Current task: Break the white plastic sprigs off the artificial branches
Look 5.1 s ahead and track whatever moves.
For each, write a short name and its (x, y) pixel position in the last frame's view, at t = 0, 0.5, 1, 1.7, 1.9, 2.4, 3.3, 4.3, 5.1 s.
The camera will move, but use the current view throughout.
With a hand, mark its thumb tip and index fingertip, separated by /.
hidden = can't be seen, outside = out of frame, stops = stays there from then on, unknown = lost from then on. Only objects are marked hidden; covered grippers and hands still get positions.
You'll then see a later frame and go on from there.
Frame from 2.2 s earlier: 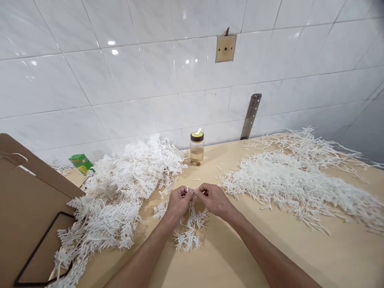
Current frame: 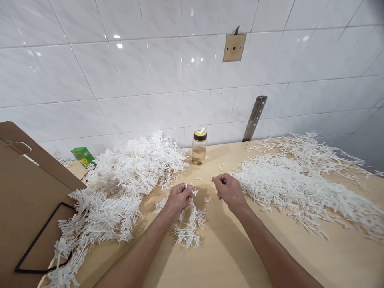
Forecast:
white plastic branch with sprigs: (191, 218) (191, 218) (192, 219) (191, 217) (192, 216) (190, 212) (199, 204) (205, 201) (205, 192)
left hand: (195, 185)/(190, 194) (200, 187)/(193, 195) (199, 186)/(192, 195) (197, 184)/(193, 193) (198, 185)/(194, 194) (193, 180)/(190, 189) (199, 186)/(193, 174) (192, 191)/(198, 191) (210, 196)/(205, 210)
right hand: (215, 178)/(218, 182) (198, 194)/(198, 198) (197, 195)/(201, 202) (200, 191)/(199, 190) (199, 193)/(199, 197) (214, 182)/(215, 184) (204, 184)/(206, 189) (214, 178)/(216, 184) (215, 176)/(213, 177)

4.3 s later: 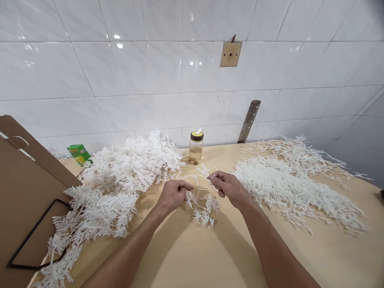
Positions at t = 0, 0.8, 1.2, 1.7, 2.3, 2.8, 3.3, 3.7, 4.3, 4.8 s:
white plastic branch with sprigs: (200, 198) (200, 189) (192, 193) (195, 195) (183, 192) (185, 195) (181, 193) (182, 200) stops
left hand: (188, 189)/(194, 189) (205, 194)/(200, 207) (195, 180)/(196, 187) (200, 190)/(197, 194) (197, 188)/(192, 185) (194, 184)/(191, 186) (193, 185)/(192, 183) (200, 193)/(197, 193) (204, 196)/(199, 186) (199, 186)/(196, 187)
right hand: (209, 177)/(211, 182) (210, 174)/(208, 175) (205, 189)/(204, 191) (210, 175)/(211, 178) (199, 188)/(194, 188) (200, 183)/(200, 185) (206, 177)/(202, 178) (202, 181)/(200, 186) (200, 180)/(203, 182) (197, 187)/(197, 184)

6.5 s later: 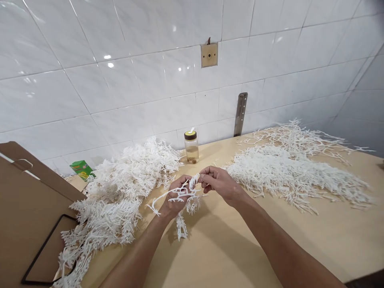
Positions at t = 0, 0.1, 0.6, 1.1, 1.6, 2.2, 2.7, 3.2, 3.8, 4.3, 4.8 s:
white plastic branch with sprigs: (181, 199) (181, 200) (183, 200) (181, 196) (181, 197) (182, 197) (179, 200) (183, 207) (185, 200) (180, 206) (181, 195)
right hand: (198, 177)/(201, 178) (199, 178)/(201, 179) (211, 172)/(206, 174) (197, 180)/(197, 184) (198, 180)/(198, 184) (203, 178)/(202, 183) (204, 173)/(205, 179) (196, 181)/(198, 185) (221, 168)/(221, 171) (192, 184)/(195, 186) (195, 181)/(199, 184)

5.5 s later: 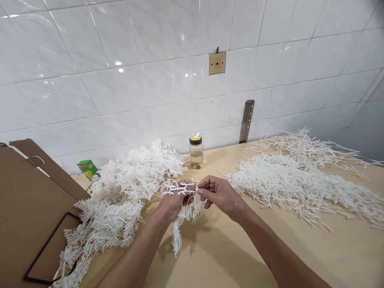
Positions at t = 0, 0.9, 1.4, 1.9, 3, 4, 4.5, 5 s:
right hand: (197, 191)/(199, 190) (199, 195)/(202, 196) (205, 185)/(203, 186) (195, 202)/(197, 207) (202, 187)/(203, 191) (204, 184)/(212, 191) (204, 187)/(201, 188) (206, 181)/(206, 185)

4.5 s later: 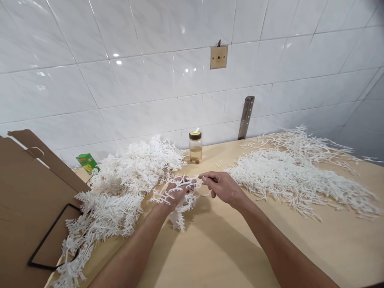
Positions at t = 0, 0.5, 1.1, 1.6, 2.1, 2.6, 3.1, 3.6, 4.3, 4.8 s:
left hand: (197, 184)/(193, 186) (200, 189)/(198, 185) (199, 185)/(194, 184) (198, 186)/(194, 187) (203, 190)/(198, 189) stops
right hand: (203, 179)/(200, 180) (205, 173)/(205, 177) (207, 173)/(205, 170) (206, 179)/(206, 183) (206, 181)/(206, 185) (208, 182)/(207, 186) (209, 182)/(207, 184) (207, 184)/(206, 184) (208, 181)/(207, 185) (219, 172)/(218, 173)

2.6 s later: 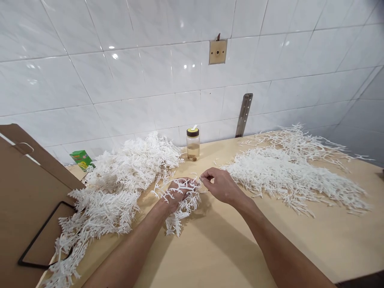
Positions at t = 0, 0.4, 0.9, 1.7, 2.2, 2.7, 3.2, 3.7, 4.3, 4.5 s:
right hand: (205, 179)/(203, 183) (205, 179)/(204, 181) (204, 181)/(202, 182) (204, 178)/(203, 183) (216, 169)/(215, 170) (201, 180)/(201, 186) (224, 169)/(222, 169) (193, 180)/(198, 186) (196, 173)/(198, 178) (202, 171)/(203, 170)

